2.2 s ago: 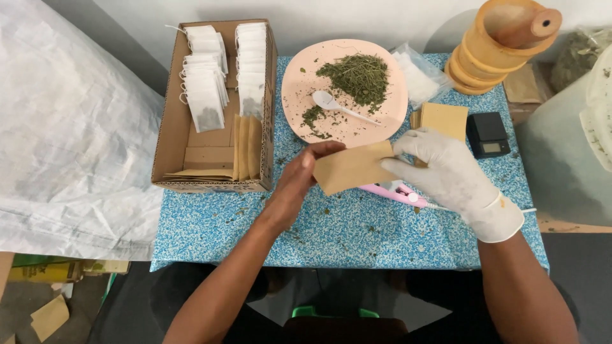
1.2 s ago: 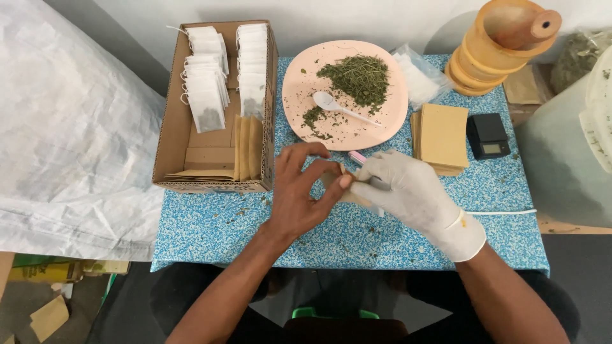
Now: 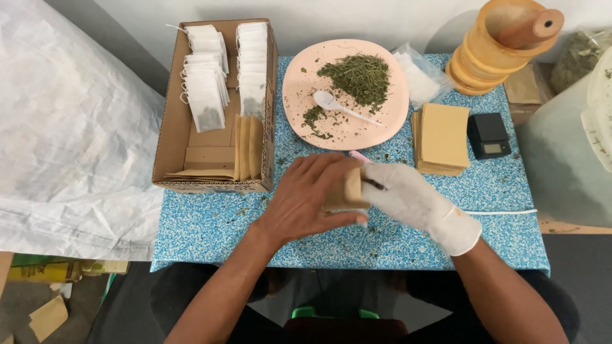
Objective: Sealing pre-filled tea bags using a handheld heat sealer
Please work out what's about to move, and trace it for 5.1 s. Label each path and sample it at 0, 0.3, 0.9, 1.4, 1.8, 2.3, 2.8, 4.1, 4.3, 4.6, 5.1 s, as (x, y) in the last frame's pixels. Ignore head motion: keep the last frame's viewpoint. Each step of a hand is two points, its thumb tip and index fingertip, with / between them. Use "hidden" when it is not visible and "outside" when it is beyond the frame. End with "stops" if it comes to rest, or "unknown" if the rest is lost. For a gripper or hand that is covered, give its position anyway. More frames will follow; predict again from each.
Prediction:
brown paper pouch: (346, 191) (349, 200) (353, 207) (353, 205) (352, 201) (347, 188) (349, 191) (345, 183) (344, 182) stops
white filled tea bag: (389, 202) (389, 202) hidden hidden hidden (404, 164) (384, 168) (373, 160) (367, 161) (358, 162) (352, 164)
left hand: (368, 220)/(360, 162) (359, 223)/(368, 168) (363, 229)/(377, 175) (364, 226)/(372, 171) (364, 219)/(369, 168) (366, 212)/(350, 159) (372, 220)/(352, 157) (370, 213)/(341, 150) (369, 211)/(341, 149) (366, 202)/(336, 147) (359, 190)/(336, 143)
right hand: (355, 187)/(350, 191) (362, 195)/(361, 199) (359, 206)/(355, 207) (354, 195)/(355, 193) (363, 187)/(357, 170) (413, 159)/(410, 157) (389, 168)/(381, 160) (376, 169)/(372, 157) (377, 163)/(367, 160) (370, 167)/(355, 156) (358, 162)/(351, 152)

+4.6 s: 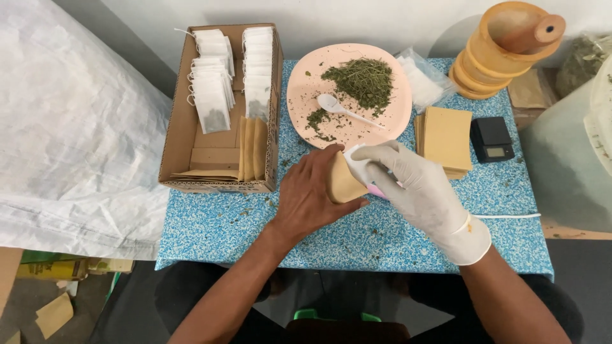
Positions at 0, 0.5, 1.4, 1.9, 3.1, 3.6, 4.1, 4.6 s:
brown paper pouch: (344, 181) (344, 180) (338, 178) (340, 178) (339, 221) (343, 225) (344, 224) (342, 220)
white filled tea bag: (358, 163) (352, 164) (346, 169) hidden hidden hidden hidden hidden
left hand: (367, 203)/(338, 149) (361, 191)/(338, 145) (354, 181)/(336, 146) (364, 196)/(345, 152) (343, 257)/(367, 212) (346, 263)/(369, 222) (350, 260)/(369, 221) (351, 250)/(363, 216)
right hand: (371, 169)/(357, 158) (360, 164)/(353, 154) (359, 174)/(348, 163) (352, 182)/(343, 177) (357, 241)/(338, 227) (348, 242)/(335, 231) (351, 236)/(342, 213) (354, 230)/(342, 199)

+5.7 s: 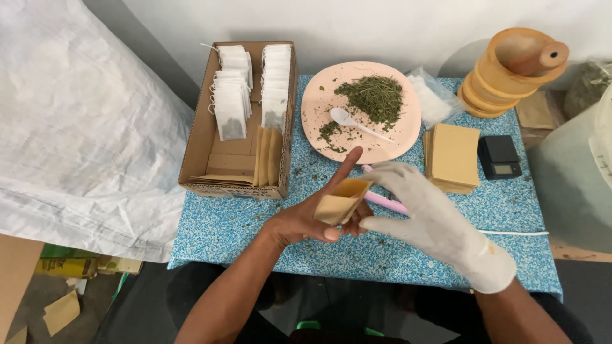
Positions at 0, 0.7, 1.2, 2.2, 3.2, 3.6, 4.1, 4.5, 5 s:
brown paper pouch: (341, 202) (365, 179) (364, 181) (359, 199) (356, 206) (356, 209) (358, 196) (344, 175) (338, 172)
left hand: (339, 237)/(358, 151) (358, 195)/(367, 174) (358, 193)/(366, 176) (351, 195)/(351, 195) (340, 183)/(343, 184) (336, 180)/(340, 180) (357, 186)/(361, 183) (346, 173)/(348, 167) (338, 166)/(343, 168)
right hand: (362, 221)/(360, 177) (367, 187)/(368, 166) (352, 186)/(364, 196) (362, 194)/(359, 181) (357, 186)/(359, 199) (353, 187)/(351, 192) (371, 179)/(366, 174) (385, 177)/(393, 158) (378, 215)/(393, 182)

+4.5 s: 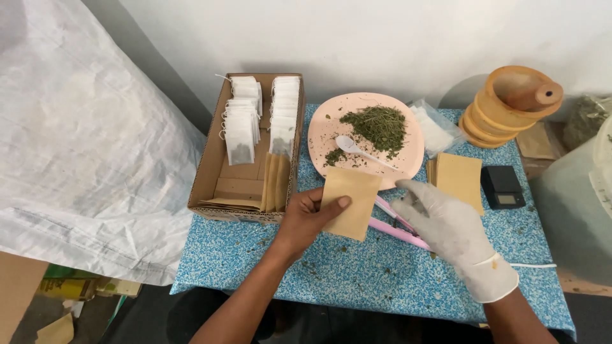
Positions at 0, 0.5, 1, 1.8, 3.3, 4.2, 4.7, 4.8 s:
brown paper pouch: (350, 203) (345, 199) (353, 206) (369, 226) (364, 234) stops
pink handheld heat sealer: (396, 225) (390, 220) (432, 206) (392, 210) (386, 218) (382, 222) stops
left hand: (352, 200)/(354, 194) (345, 194)/(349, 195) (348, 203)/(326, 223) (362, 222)/(366, 224) (360, 227)/(365, 194) (363, 233)/(369, 202) (362, 237)/(376, 227) (363, 238)/(380, 230)
right hand: (390, 205)/(398, 187) (383, 242)/(398, 209) (432, 227)/(419, 187) (396, 228)/(386, 198) (390, 235)/(379, 206) (384, 239)/(379, 211) (372, 235)/(365, 211) (372, 240)/(365, 217)

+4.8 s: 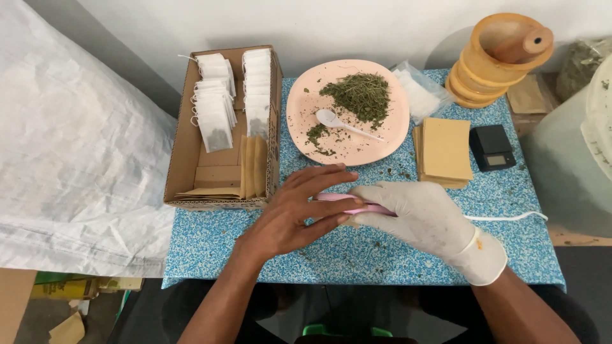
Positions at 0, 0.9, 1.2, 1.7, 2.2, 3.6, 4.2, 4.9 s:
brown paper pouch: (348, 216) (351, 196) (348, 193) (337, 202) (353, 194) (338, 209) stops
pink handheld heat sealer: (362, 205) (361, 195) (359, 194) (352, 200) (358, 194) (360, 188) stops
left hand: (346, 218)/(361, 209) (335, 202)/(337, 197) (332, 198)/(329, 192) (349, 218)/(361, 210) (332, 201)/(338, 199) (335, 200)/(339, 207) (338, 209)/(340, 207) (339, 207)/(339, 206)
right hand: (356, 218)/(348, 195) (363, 203)/(351, 179) (364, 202)/(353, 178) (356, 210)/(347, 190) (361, 205)/(350, 180) (361, 204)/(358, 175) stops

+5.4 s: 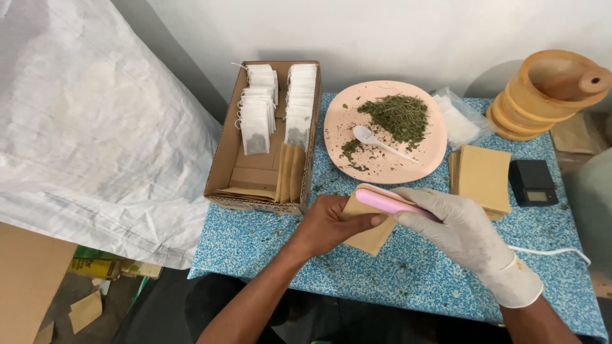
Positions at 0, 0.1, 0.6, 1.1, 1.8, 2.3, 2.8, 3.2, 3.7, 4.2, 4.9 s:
left hand: (370, 222)/(370, 222) (371, 222)/(370, 223) (370, 219)/(369, 223) (367, 214)/(364, 224) (369, 213)/(368, 222) (375, 215)/(371, 224) (384, 225)/(384, 213) (382, 230)/(382, 213) (379, 228)/(382, 219) (373, 225)/(373, 223) (368, 218)/(370, 224)

